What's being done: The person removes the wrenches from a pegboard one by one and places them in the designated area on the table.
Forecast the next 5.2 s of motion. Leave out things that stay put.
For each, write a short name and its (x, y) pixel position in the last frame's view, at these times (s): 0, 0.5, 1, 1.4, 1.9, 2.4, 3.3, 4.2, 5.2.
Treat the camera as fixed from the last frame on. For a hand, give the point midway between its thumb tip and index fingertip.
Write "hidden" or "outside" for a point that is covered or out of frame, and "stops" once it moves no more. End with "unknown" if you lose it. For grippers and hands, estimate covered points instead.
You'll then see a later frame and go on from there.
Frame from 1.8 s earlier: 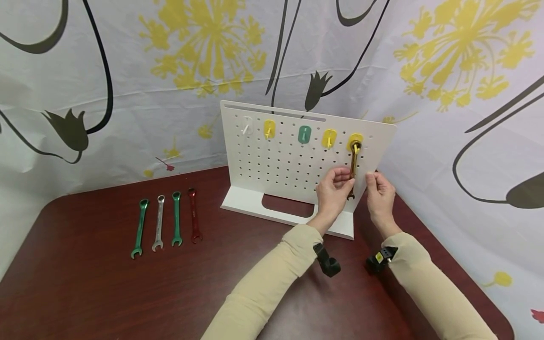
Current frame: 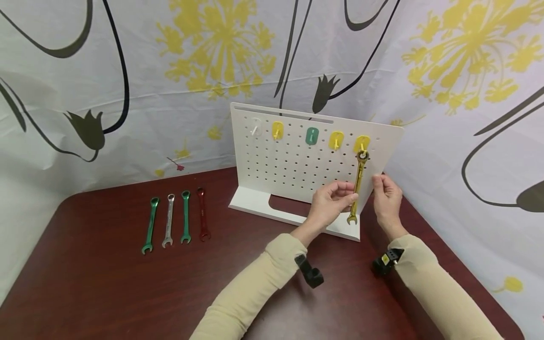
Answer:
gold combination wrench: (358, 187) (359, 189) (361, 189) (361, 188) (360, 189) (350, 193) (321, 198) (293, 202) (260, 205)
left hand: (362, 192) (364, 193) (365, 192) (366, 190) (365, 192) (354, 197) (326, 202) (298, 205) (266, 208)

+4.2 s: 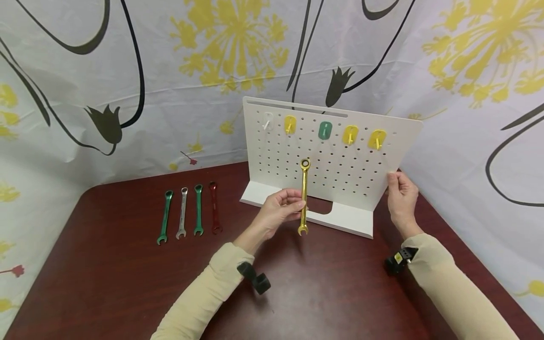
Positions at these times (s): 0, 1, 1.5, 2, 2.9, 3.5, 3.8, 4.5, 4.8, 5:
gold combination wrench: (304, 197) (271, 200) (255, 203) (241, 204) (206, 210) (184, 212) (174, 212) (158, 214) (154, 215) (152, 216)
left hand: (309, 200) (277, 202) (260, 204) (246, 205) (210, 211) (189, 213) (178, 213) (162, 215) (159, 215) (157, 215)

